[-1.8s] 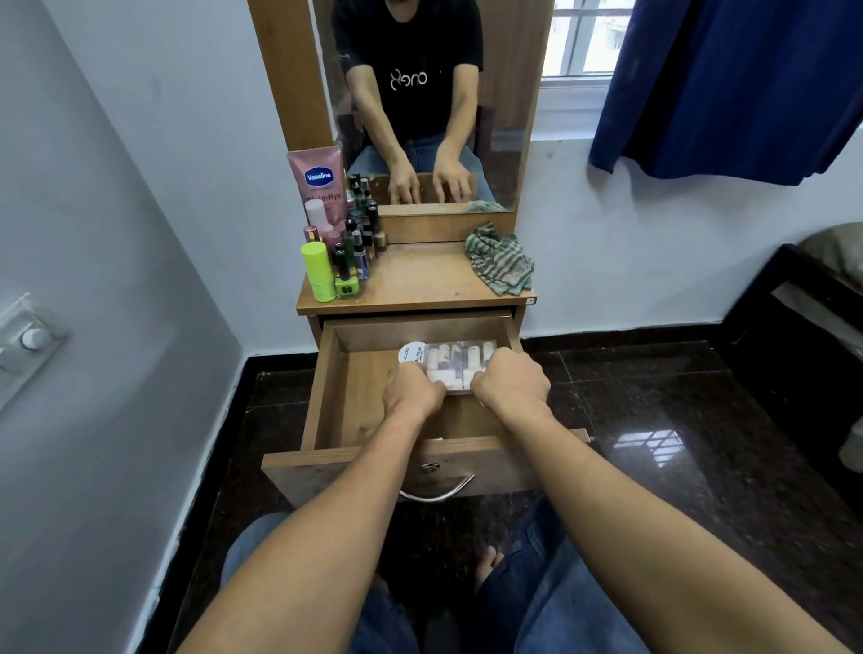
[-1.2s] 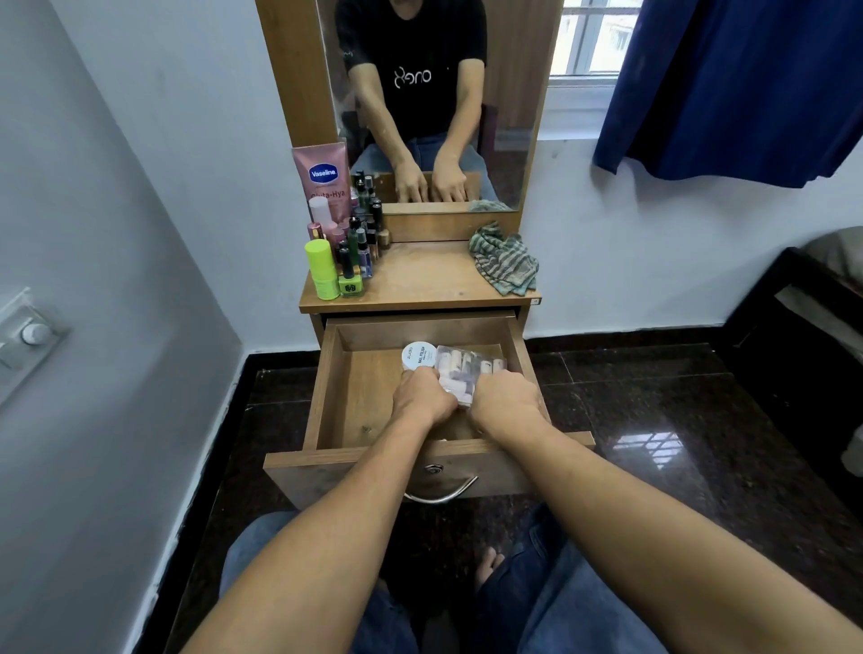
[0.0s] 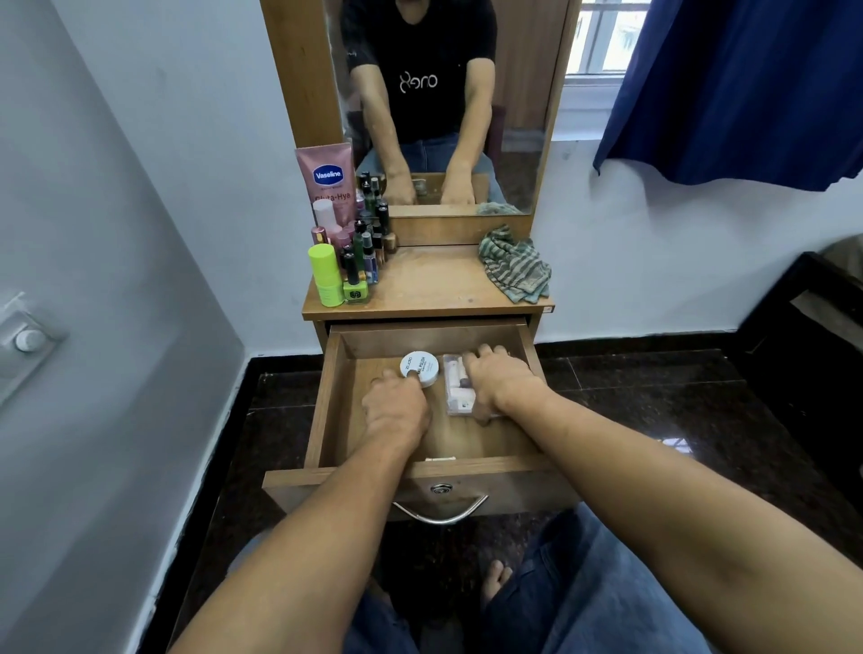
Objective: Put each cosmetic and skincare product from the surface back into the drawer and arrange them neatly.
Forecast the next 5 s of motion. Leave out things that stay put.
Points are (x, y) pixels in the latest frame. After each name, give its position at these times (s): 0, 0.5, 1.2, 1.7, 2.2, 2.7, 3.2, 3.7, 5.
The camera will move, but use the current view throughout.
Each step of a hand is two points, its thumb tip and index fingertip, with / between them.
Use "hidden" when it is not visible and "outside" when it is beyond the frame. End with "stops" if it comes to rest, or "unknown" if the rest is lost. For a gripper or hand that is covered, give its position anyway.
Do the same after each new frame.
clear plastic cosmetics case: (467, 386) (468, 378) (447, 376) stops
lime green nail polish: (355, 285) (355, 285) (355, 285) (355, 285) (350, 287) (373, 386) (355, 450) (352, 455) (344, 456)
left hand: (414, 399)/(408, 382) (424, 401)/(414, 382) (409, 356)/(397, 339) (355, 326)/(354, 322) (330, 332)/(331, 324) (289, 355)/(306, 345) (277, 362)/(305, 356) (278, 362)/(307, 357) (320, 370)/(327, 355)
right hand: (486, 419)/(473, 364) (489, 396)/(467, 369) (448, 358)/(453, 339) (345, 264)/(346, 248) (346, 260)/(347, 253) (360, 361)/(361, 353) (345, 439)/(344, 430) (343, 450)/(338, 439) (307, 254)/(316, 241)

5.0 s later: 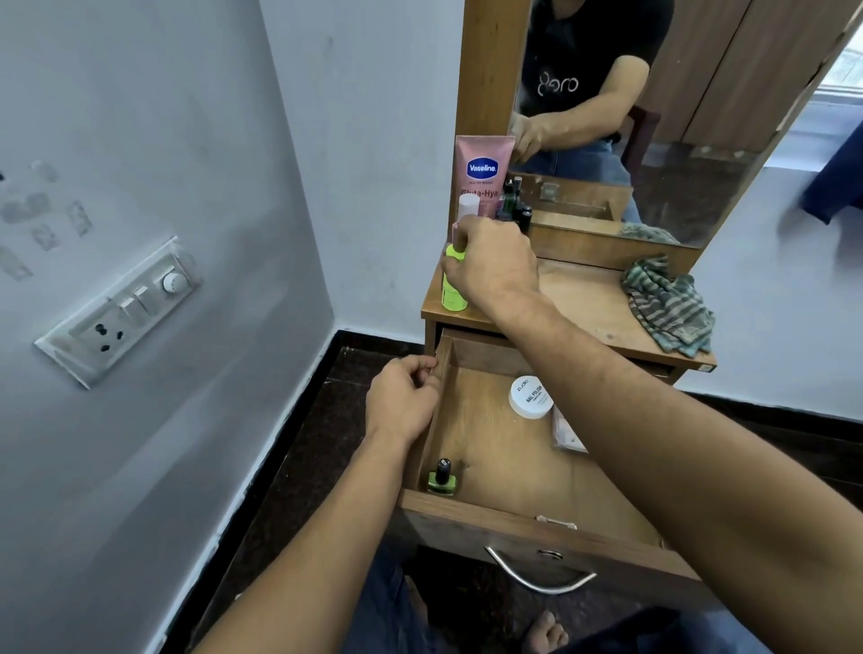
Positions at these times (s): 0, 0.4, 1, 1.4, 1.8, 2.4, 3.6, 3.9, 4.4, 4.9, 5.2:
neon green cylindrical stick: (453, 281) (487, 350) (475, 473) stops
pink glass perfume bottle: (473, 254) (473, 254) (473, 254) (473, 254) (473, 254) (453, 268) (518, 491) stops
pink bottle with white cap: (467, 209) (467, 209) (467, 209) (467, 209) (467, 209) (467, 209) (467, 209) (467, 209) (467, 209) (466, 224) (465, 227)
left hand: (429, 376)/(438, 360) (440, 373)/(453, 366) (451, 378)/(461, 375) stops
right hand: (448, 253)/(459, 240) (480, 340)/(497, 318) (467, 480)/(471, 457) (464, 501)/(471, 462) (466, 240)/(470, 225) (455, 235)/(454, 217) (510, 481)/(513, 466) (508, 495)/(509, 480) (490, 352)/(497, 342) (466, 199)/(468, 192) (463, 207)/(462, 194)

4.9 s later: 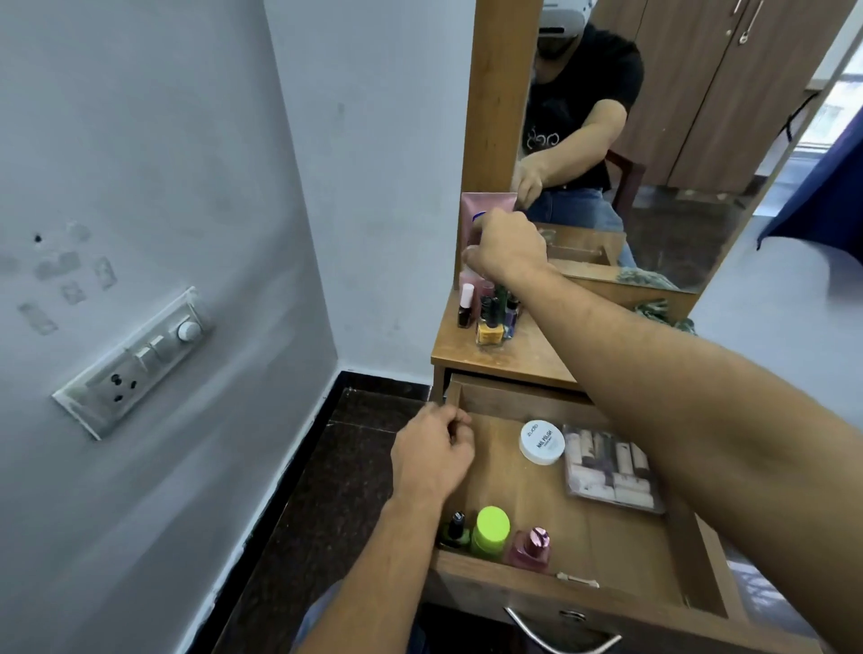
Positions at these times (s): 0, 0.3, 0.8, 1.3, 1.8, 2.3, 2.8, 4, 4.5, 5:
pink bottle with white cap: (473, 274) (472, 276) (472, 275) (469, 268) (493, 238) (545, 428) (513, 431) (512, 475) stops
right hand: (473, 252)/(475, 244) (471, 259)/(469, 246) (473, 253)/(470, 235) (476, 242)/(469, 235) (521, 204)/(524, 180) (584, 414)/(584, 413) (543, 427)/(548, 431) (528, 476)/(513, 454) (518, 334)/(516, 314) (498, 307)/(499, 299)

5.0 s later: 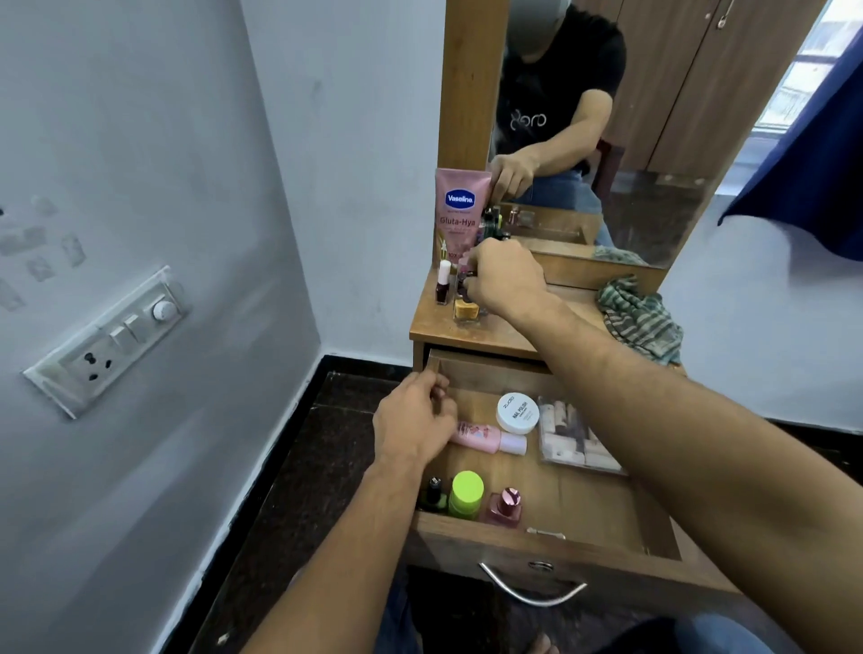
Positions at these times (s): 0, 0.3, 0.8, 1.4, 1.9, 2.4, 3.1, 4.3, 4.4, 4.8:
yellow nail polish: (467, 307) (472, 301) (496, 443) (496, 483) stops
blue-purple nail polish: (486, 296) (486, 296) (486, 296) (486, 296) (486, 296) (486, 296) (486, 296) (430, 466) stops
left hand: (443, 398)/(445, 386) (444, 400)/(446, 387) (437, 391)/(444, 386) (439, 393)/(445, 385) (440, 393)/(444, 383) (438, 390)/(444, 383) (438, 390)/(445, 384) (417, 390)/(440, 382) stops
right hand: (474, 281)/(474, 274) (476, 279)/(482, 269) (498, 422)/(512, 423) (504, 472)/(507, 468) (495, 465)/(503, 472) (509, 474)/(499, 488) (496, 264)/(500, 250) (444, 446)/(441, 442) (442, 446)/(438, 441) (437, 451)/(440, 445)

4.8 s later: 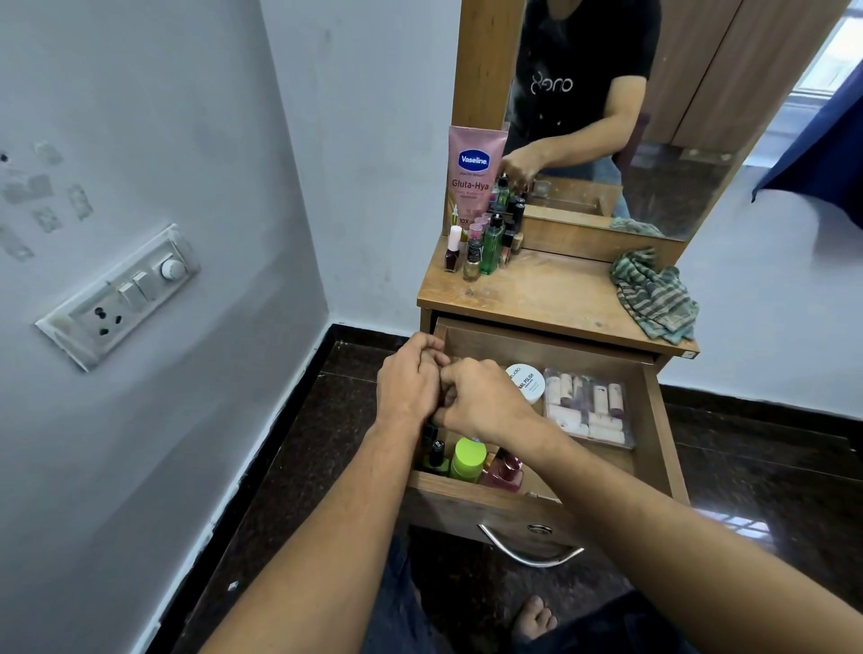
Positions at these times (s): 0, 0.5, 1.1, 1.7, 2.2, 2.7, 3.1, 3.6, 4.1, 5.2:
gold glitter nail polish: (472, 264) (472, 264) (471, 265) (466, 269) (457, 422) (449, 435) stops
right hand: (441, 416)/(444, 411) (461, 318)/(468, 311) (472, 245)/(474, 241) (467, 246)/(471, 244) (464, 416)/(460, 412) (456, 434)/(456, 429) (471, 402)/(448, 408) (476, 413)/(449, 426) (475, 396)/(448, 400) (493, 216)/(499, 220)

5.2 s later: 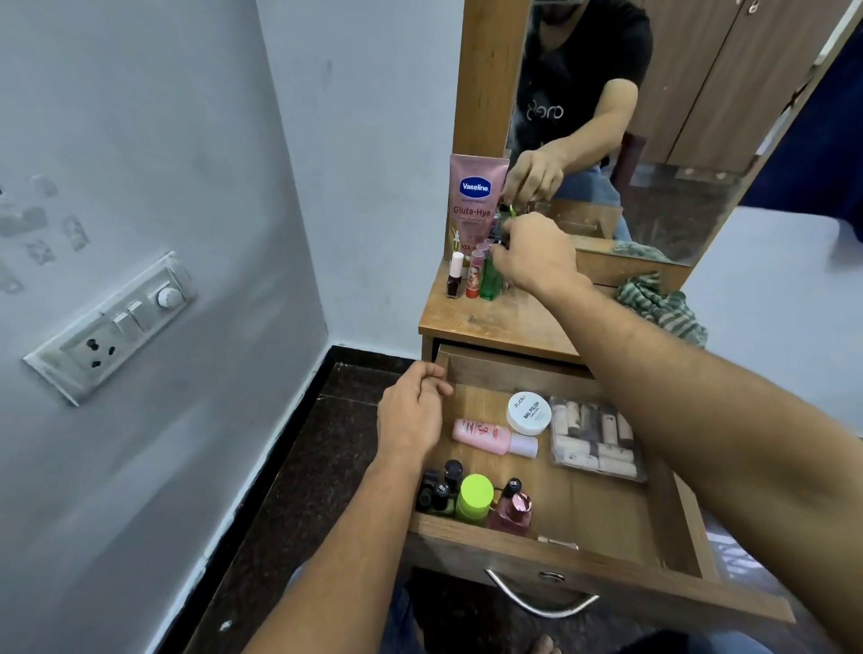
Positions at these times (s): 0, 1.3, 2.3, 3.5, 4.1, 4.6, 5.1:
blue-purple nail polish: (427, 490) (427, 490) (427, 490) (428, 486) (436, 465) (430, 481) (430, 481)
green glass bottle with black cap: (492, 274) (527, 451) (552, 519) hidden hidden (551, 523) (551, 523)
right hand: (496, 243)/(502, 246) (528, 425)/(553, 437) (534, 519)/(567, 517) (429, 484)/(436, 477) (437, 457)/(443, 452) (448, 372)/(458, 378) (475, 245)/(476, 243)

